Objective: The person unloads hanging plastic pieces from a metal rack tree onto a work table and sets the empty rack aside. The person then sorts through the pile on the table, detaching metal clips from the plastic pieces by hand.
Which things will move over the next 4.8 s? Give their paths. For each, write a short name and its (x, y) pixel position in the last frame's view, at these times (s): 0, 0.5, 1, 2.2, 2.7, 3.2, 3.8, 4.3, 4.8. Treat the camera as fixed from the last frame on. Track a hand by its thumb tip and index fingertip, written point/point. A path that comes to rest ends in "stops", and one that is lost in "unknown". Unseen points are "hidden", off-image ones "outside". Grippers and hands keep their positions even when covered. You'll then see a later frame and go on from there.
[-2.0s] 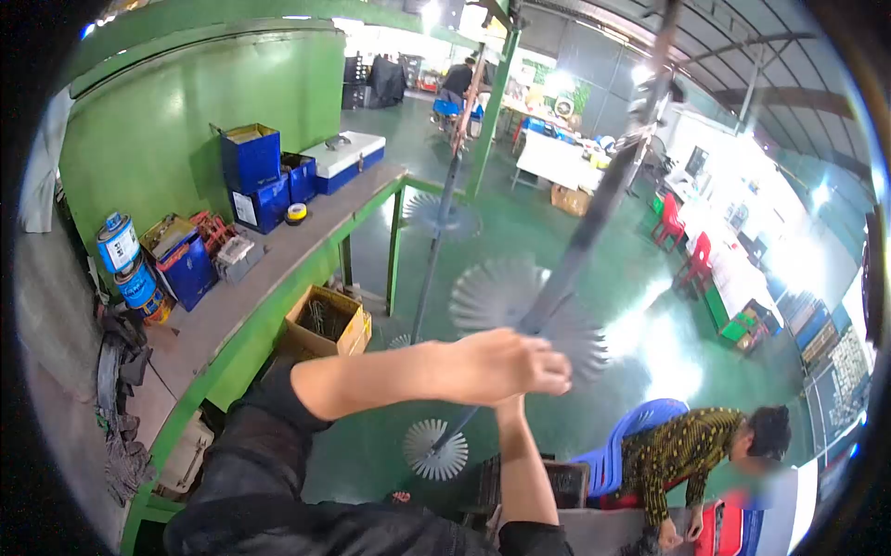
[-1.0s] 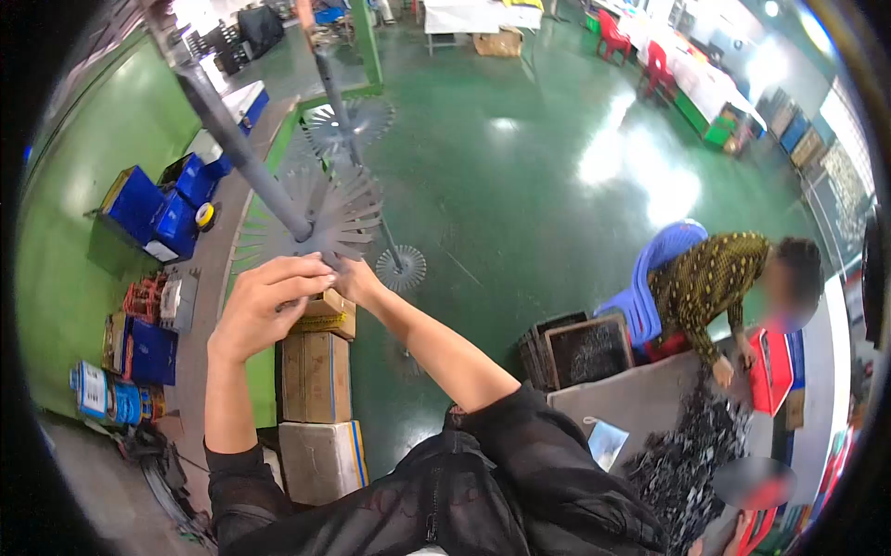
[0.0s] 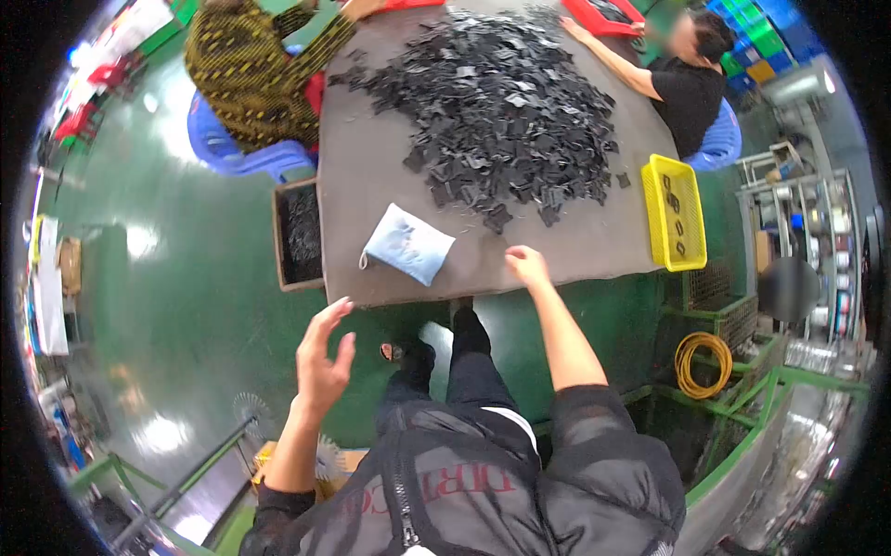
pile of black plastic pieces: (494, 111) (521, 101) (507, 95) (500, 88) (504, 100) (524, 102) (534, 98) (527, 109) (519, 114)
left hand: (349, 337)/(345, 301) (509, 149)/(511, 134) (517, 83)/(505, 69) (493, 110)/(484, 91) (520, 91)/(508, 73) (525, 85)/(511, 67) (567, 135)/(571, 118) (570, 103)/(569, 90) (463, 169)/(438, 159)
right hand: (505, 259)/(506, 253) (557, 157)/(557, 141) (531, 86)/(525, 72) (518, 138)/(506, 118) (549, 96)/(540, 76) (580, 99)/(576, 87) (575, 142)/(577, 120) (576, 108)/(577, 92) (522, 184)/(515, 167)

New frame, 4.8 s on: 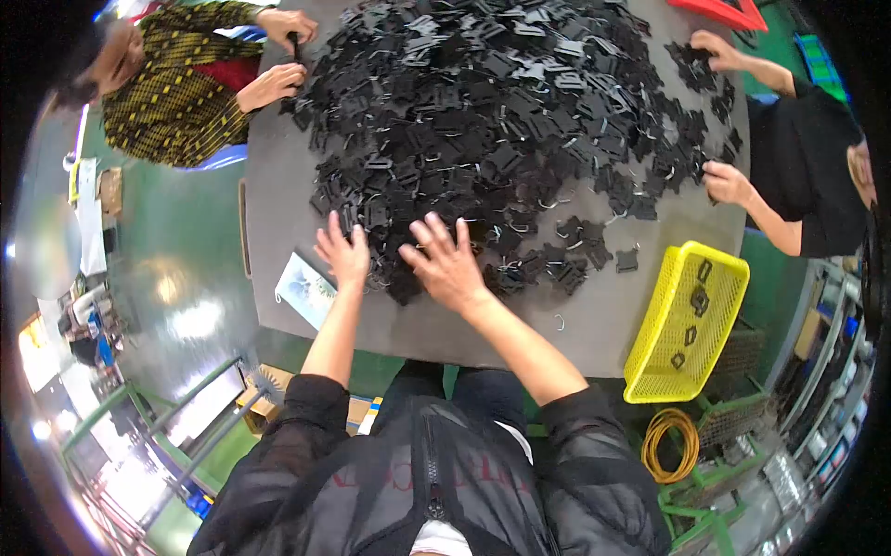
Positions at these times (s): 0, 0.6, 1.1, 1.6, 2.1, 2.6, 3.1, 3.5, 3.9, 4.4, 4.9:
pile of black plastic pieces: (487, 125) (485, 90) (484, 85) (488, 104) stops
small stack of black plastic pieces: hidden hidden (377, 293) (377, 293) (377, 293) (377, 293) (357, 266) (336, 258) (361, 287) (323, 292) (277, 297)
black plastic buckle piece: hidden hidden hidden hidden hidden hidden (387, 276) (421, 290) (443, 266) hidden hidden
bunch of metal hook clips: hidden (347, 274) (347, 274) (347, 274) (347, 274) (347, 274) (347, 274) (347, 274) (347, 274) (347, 274) (313, 260)
left hand: (361, 228)/(334, 212) (454, 185)/(424, 166) (358, 237)/(345, 226) (354, 232)/(339, 222) (439, 292)/(453, 283) (405, 229)/(409, 223) (367, 257)/(365, 239) (349, 249)/(357, 240) (357, 252)/(381, 263) (327, 275)/(337, 262) (281, 289)/(283, 272)
right hand: (420, 269)/(407, 250) (487, 199)/(463, 181) (478, 189)/(468, 175) (401, 258)/(417, 238) (502, 320)/(530, 314) (385, 289)/(406, 274) (381, 284)/(393, 265) (421, 285)/(435, 283) (444, 276)/(457, 255) (392, 270)/(412, 251) (322, 269)/(319, 242)

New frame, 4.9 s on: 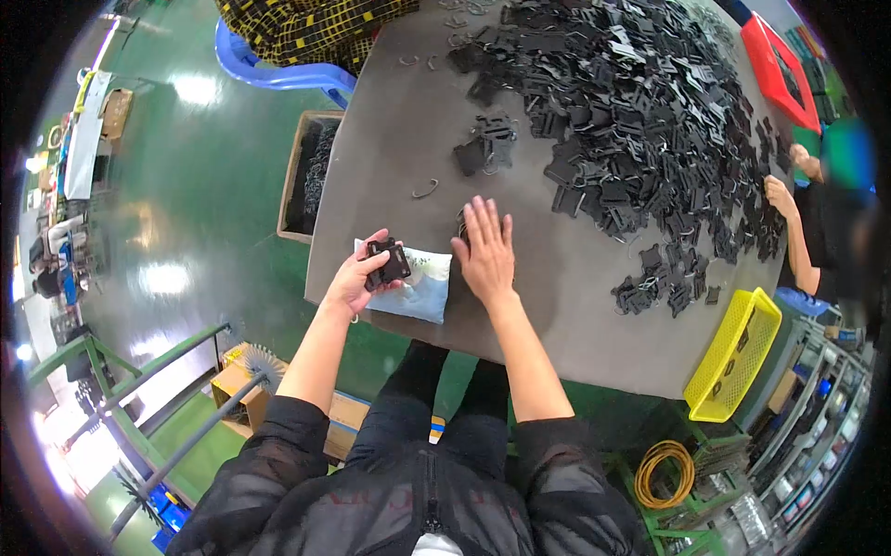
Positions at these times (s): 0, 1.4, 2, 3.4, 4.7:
light blue zip pouch: (415, 284) (388, 288) (360, 316) (335, 319) (363, 290)
small stack of black plastic pieces: (387, 264) (376, 295) (349, 330) (336, 334) (552, 237)
bunch of metal hook clips: (468, 225) (464, 254) (457, 242) (431, 142) hidden
left hand: (385, 254)/(384, 232) (385, 298)/(392, 258) (357, 341)/(364, 318) (344, 344)/(350, 319) (538, 200)/(537, 213)
right hand: (455, 241)/(469, 206) (483, 174)/(494, 143) (461, 255)/(493, 226) (400, 169)/(415, 137) (547, 234)/(550, 215)

